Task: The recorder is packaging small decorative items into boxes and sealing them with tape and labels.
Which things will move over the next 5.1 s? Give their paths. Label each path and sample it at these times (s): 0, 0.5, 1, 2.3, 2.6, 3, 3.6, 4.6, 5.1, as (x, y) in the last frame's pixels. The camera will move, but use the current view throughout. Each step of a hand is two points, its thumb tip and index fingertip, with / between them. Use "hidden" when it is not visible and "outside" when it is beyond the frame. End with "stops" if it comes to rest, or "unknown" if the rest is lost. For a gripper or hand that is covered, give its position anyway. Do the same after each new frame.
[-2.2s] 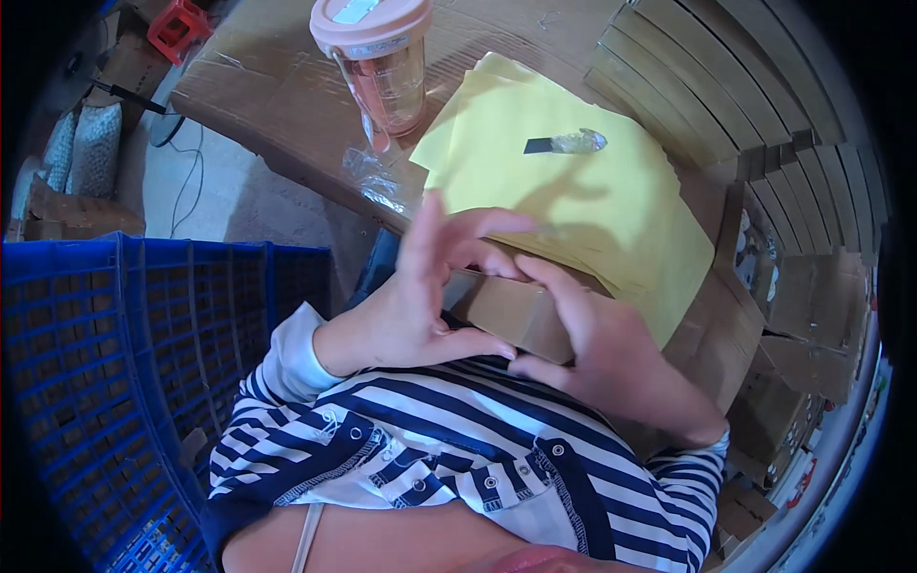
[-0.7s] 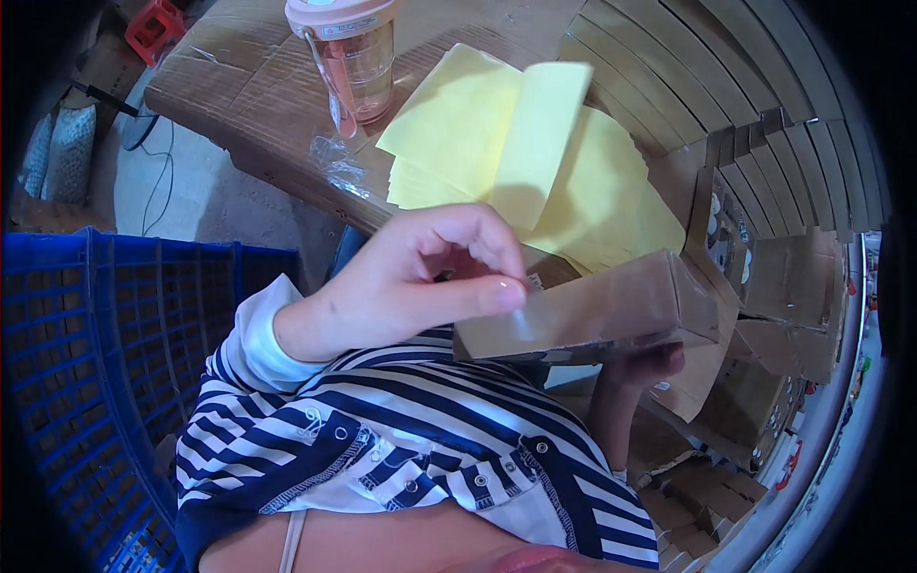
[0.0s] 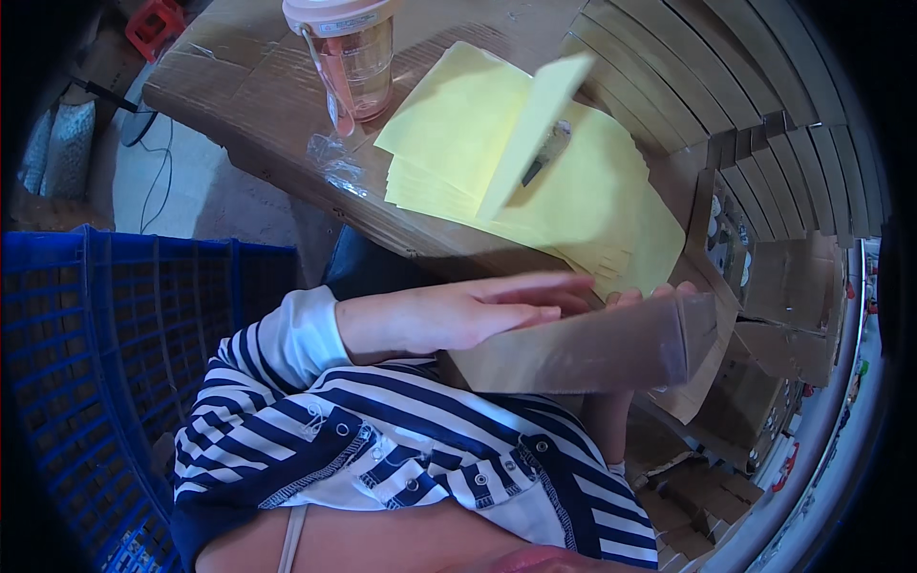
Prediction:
cardboard decoration box with clear lid: (580, 348) (576, 290) (535, 328) (501, 304) (501, 304) (501, 304) (501, 304) (501, 304) (530, 323)
blade with tape-wrapped handle: (546, 153) hidden hidden (543, 132) (530, 111) (526, 110) (536, 101) hidden hidden
yellow sticker backing sheet: (545, 165) (545, 165) (545, 165) (504, 171) (507, 189) (506, 193) (515, 191) (506, 178) (502, 185)
left hand: (552, 313)/(589, 282) (507, 346)/(526, 230) (497, 342)/(531, 260) (465, 104)/(469, 80) (474, 126)/(481, 99) (488, 123)/(495, 102) (524, 192)/(539, 178) (516, 287)/(544, 243) (507, 278)/(534, 247)
right hand: (687, 343)/(677, 274) (636, 350)/(627, 298) (554, 326)/(548, 307) (538, 146)/(538, 131) (527, 125)/(539, 124) (526, 111)/(537, 116) (537, 98)/(540, 101) (518, 104)/(525, 88) (504, 114)/(464, 95)

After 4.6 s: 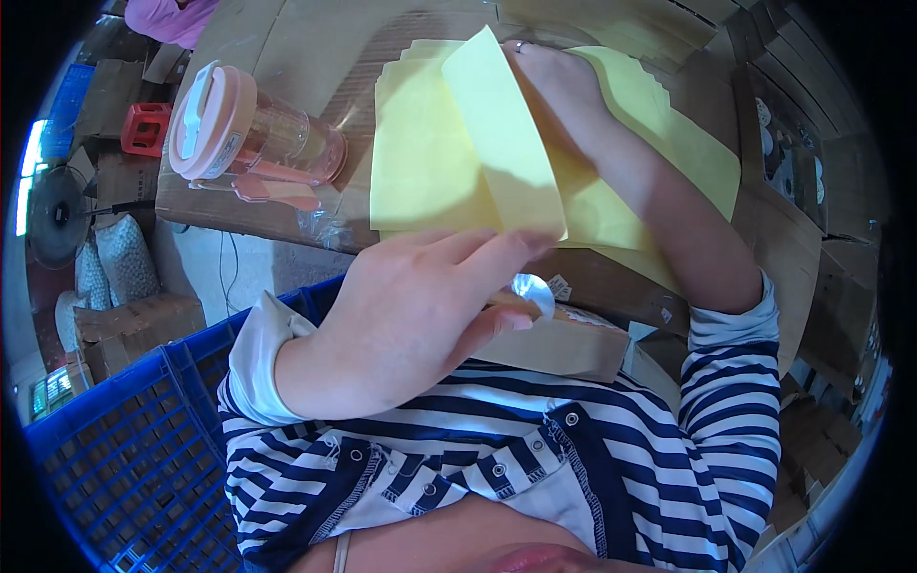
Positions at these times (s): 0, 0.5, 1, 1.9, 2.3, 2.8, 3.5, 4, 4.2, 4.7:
cardboard decoration box with clear lid: (552, 344) (544, 354) (511, 382) (498, 365) (688, 296) hidden hidden hidden hidden hidden
left hand: (517, 319)/(535, 261) (508, 307)/(529, 264) (514, 345)/(543, 298) outside (505, 386)/(584, 401) (238, 271)/(240, 253) outside (309, 27)/(308, 8) outside outside
right hand: (483, 80)/(485, 55) (471, 99)/(418, 101) (550, 400)/(556, 341) (592, 375)/(561, 333) (771, 381)/(808, 296) unknown

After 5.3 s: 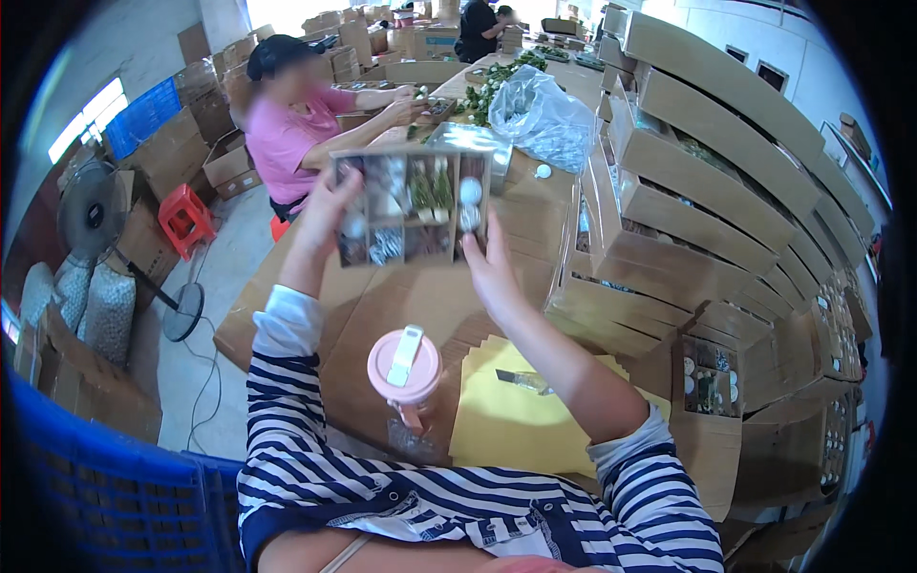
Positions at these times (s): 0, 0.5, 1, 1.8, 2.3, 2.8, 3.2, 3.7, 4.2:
cardboard decoration box with clear lid: (411, 205) (521, 496) (526, 528) (530, 509) (530, 509) (530, 509) (530, 509) (517, 524) (513, 519)
blade with tape-wrapped handle: (524, 380) (524, 380) (524, 380) (553, 427) (551, 440) (575, 427) (559, 430) (538, 433) (527, 423)
yellow sticker backing sheet: (527, 415) (527, 415) (527, 415) (527, 415) (527, 415) (529, 408) (556, 429) (535, 416) (526, 411)
left hand: (358, 169)/(362, 162) (451, 543)/(385, 459) (454, 545)/(485, 510) (525, 447)/(528, 417) (521, 454)/(520, 439) (535, 512)/(534, 503) (537, 514)/(557, 480) (508, 506)/(519, 503) (457, 528)/(467, 490)
right hand: (465, 236)/(484, 206) (583, 512)/(598, 461) (577, 457)/(575, 438) (553, 427)/(566, 425) (546, 442)/(559, 438) (558, 424)/(566, 419) (560, 424)/(569, 420) (543, 424)/(517, 415) (524, 409)/(501, 384)

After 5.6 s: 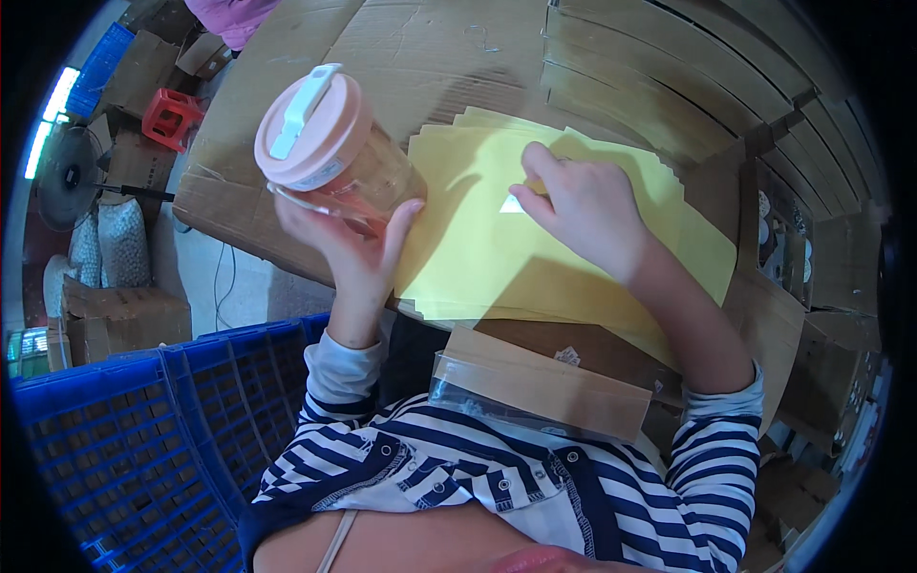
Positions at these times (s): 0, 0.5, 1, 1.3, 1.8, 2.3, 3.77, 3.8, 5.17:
blade with tape-wrapped handle: (520, 202) (534, 217) (536, 229) (538, 220) (542, 186) (544, 186) (559, 156) (558, 156) (548, 160)
left hand: (413, 204)/(287, 174) (504, 243)/(507, 201) (506, 260)/(504, 224) (507, 254)/(503, 220) (499, 235)/(489, 221) (512, 211)/(509, 112) (520, 167)/(525, 72) stops
right hand: (517, 196)/(536, 184) (535, 207)/(551, 191) (526, 226)/(542, 207) (531, 210)/(549, 194) (540, 179)/(564, 169) (541, 180)/(565, 169) (559, 153)/(578, 151) (561, 151)/(580, 150) (550, 156)/(564, 149)

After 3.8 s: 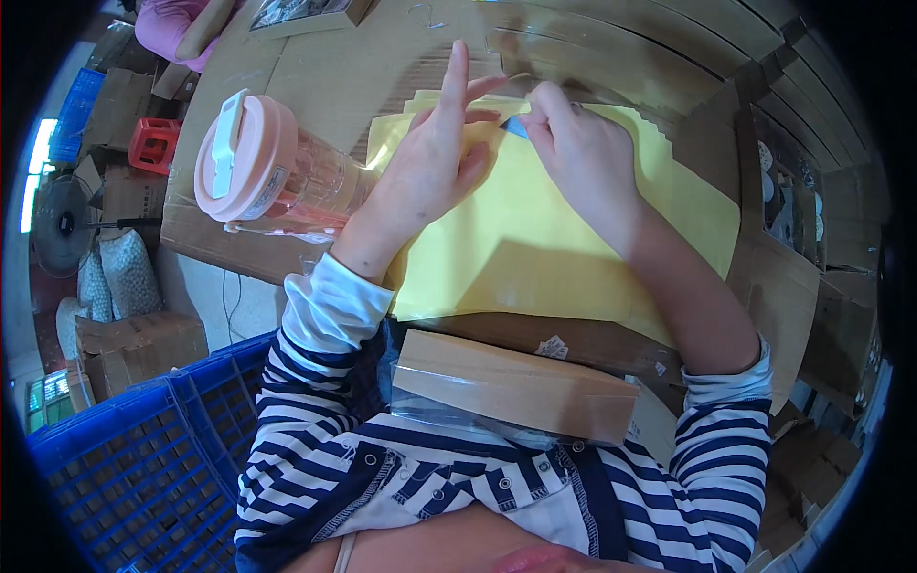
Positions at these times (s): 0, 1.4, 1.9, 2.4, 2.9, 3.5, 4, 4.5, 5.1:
cardboard decoration box with clear lid: (513, 390) (513, 390) (513, 390) (488, 385) (498, 406) (531, 404) (513, 406) (515, 400) (507, 420)
blade with tape-wrapped handle: (521, 126) (509, 133) (525, 142) (563, 136) stops
clear round sticker: hidden hidden hidden (154, 316) (276, 289) (601, 238) hidden hidden hidden
clear round sticker: hidden hidden hidden (348, 459) (436, 457) hidden hidden hidden hidden
clear round sticker: hidden hidden hidden (319, 353) (420, 393) (538, 427) (545, 389) (558, 384) hidden
clear round sticker: hidden hidden hidden hidden hidden (403, 452) (429, 413) (434, 417) (446, 364)
left hand: (482, 143)/(458, 42) (476, 146)/(461, 49) (390, 275)/(163, 231) (337, 435)/(159, 336) (428, 428)/(290, 200) (547, 415)/(568, 188) (531, 387)/(550, 202) (536, 365)/(605, 202) (540, 374)/(558, 246)
right hand: (526, 121)/(546, 116) (513, 127)/(528, 118) (528, 146)/(543, 124) (508, 428)/(515, 355) (527, 446)/(531, 361) (539, 432)/(595, 352) (512, 428)/(560, 350) (507, 423)/(551, 336) (531, 444)/(550, 410)

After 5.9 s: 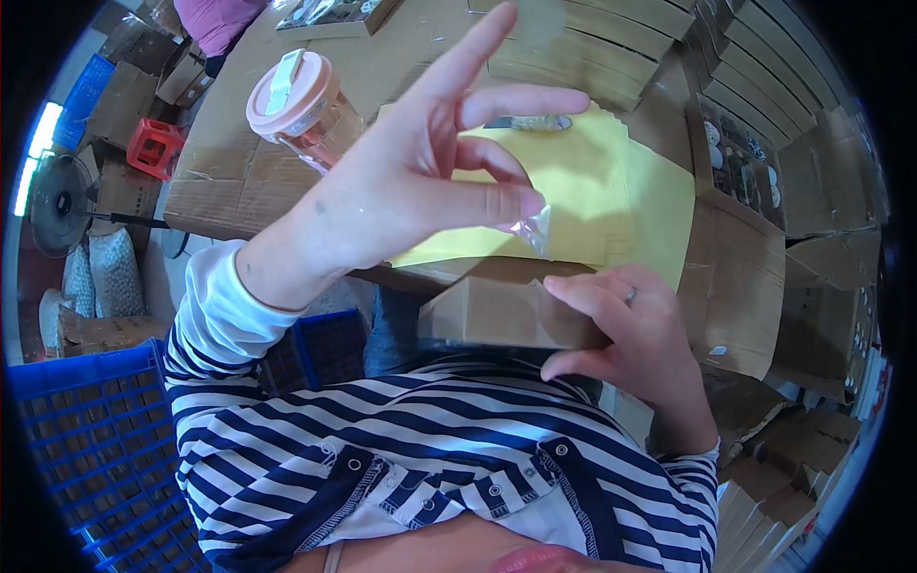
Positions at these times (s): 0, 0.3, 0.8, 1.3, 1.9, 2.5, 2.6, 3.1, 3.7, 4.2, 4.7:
cardboard decoration box with clear lid: (512, 314) (541, 320) (541, 320) (541, 320) (541, 320) (541, 320) (541, 320) (541, 320) (541, 320) (477, 304) (522, 334)
clear round sticker: (536, 20) (553, 11) outside outside (568, 4) (538, 20) (540, 26) (537, 82) (509, 72) (393, 150) (492, 174)
clear round sticker: (533, 229) (560, 218) (578, 168) (571, 148) (563, 165) (581, 149) (579, 149) (563, 153) (538, 151) (427, 259) (472, 304)
left hand: (529, 211)/(505, 13) (541, 208)/(524, 15) (544, 171)/outside (544, 146)/outside (505, 114)/(551, 21) (565, 146)/(514, 26) (559, 145)/(516, 28) (539, 148)/(513, 64) (516, 147)/(473, 54) (418, 246)/(368, 141) (466, 317)/(467, 183)
right hand: (550, 367)/(557, 286) (567, 291)/(576, 229) (563, 190)/(614, 190) (564, 181)/(584, 183) (581, 187)/(595, 200) (592, 167)/(581, 178) (589, 169)/(581, 178) (587, 169)/(585, 175) (550, 148)/(558, 151) (510, 357)/(514, 255) (582, 393)/(592, 292)

